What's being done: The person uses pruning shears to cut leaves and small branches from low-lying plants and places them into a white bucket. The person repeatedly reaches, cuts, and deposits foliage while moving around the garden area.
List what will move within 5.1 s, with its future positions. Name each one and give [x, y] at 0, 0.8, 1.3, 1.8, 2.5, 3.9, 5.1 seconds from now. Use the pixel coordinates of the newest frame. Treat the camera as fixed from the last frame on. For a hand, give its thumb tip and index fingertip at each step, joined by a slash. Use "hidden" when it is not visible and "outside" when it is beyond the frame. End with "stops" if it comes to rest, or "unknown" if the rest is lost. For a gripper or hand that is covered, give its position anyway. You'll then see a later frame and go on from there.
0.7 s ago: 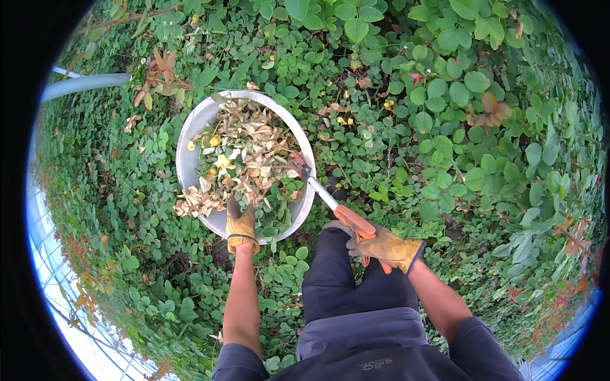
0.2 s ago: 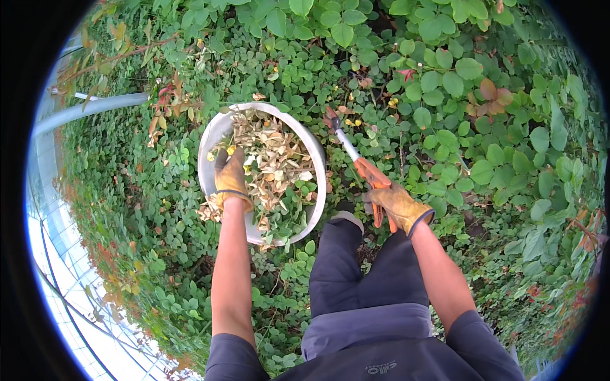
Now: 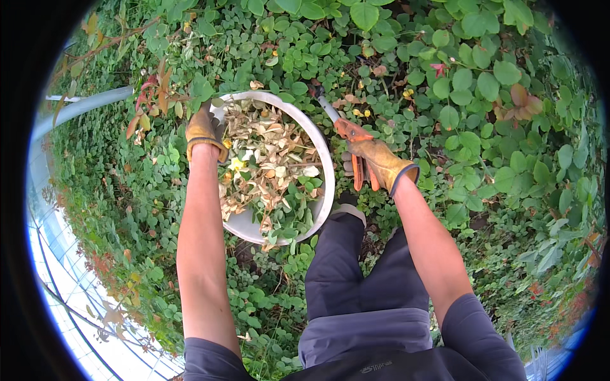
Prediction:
white plastic bucket: [269, 169] [269, 169] [269, 169] [269, 169] [269, 169] [249, 163] [262, 172]
orange-handled pruning shears: [343, 128] [340, 131] [338, 133] [380, 196] [306, 208] [294, 235] [327, 238]
rose branch with red and green leaves: [193, 95] [203, 96] [201, 99] [199, 151] [251, 204] [261, 160] [253, 152]
left hand: [207, 96]/[208, 104] [225, 71]/[230, 75] [212, 79]/[216, 80] [170, 151]/[179, 142] [250, 219]/[257, 219] [285, 213]/[297, 205] [316, 202]/[324, 205]
right hand: [351, 149]/[348, 148] [341, 144]/[342, 148] [341, 149]/[343, 156] [385, 225]/[381, 220] [342, 227]/[335, 216] [290, 25]/[296, 30] [338, 221]/[341, 183]

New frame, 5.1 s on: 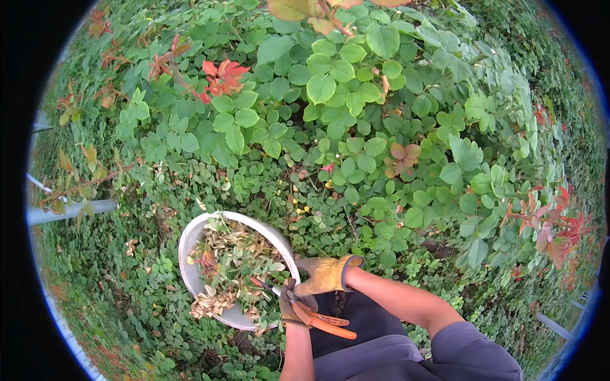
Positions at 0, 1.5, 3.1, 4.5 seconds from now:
white plastic bucket: [238, 271] [242, 260] [167, 282] [62, 158]
orange-handled pruning shears: [300, 309] [318, 271] [321, 255] [102, 185]
rose branch with red and green leaves: [229, 257] [238, 246] [161, 269] [61, 133]
left hand: [284, 284]/[290, 285] [274, 307]/[285, 302] [195, 335]/[197, 329] [58, 229]/[63, 223]
right hand: [299, 292]/[297, 266] [349, 293]/[341, 278] [335, 279]/[343, 276] [97, 195]/[107, 181]

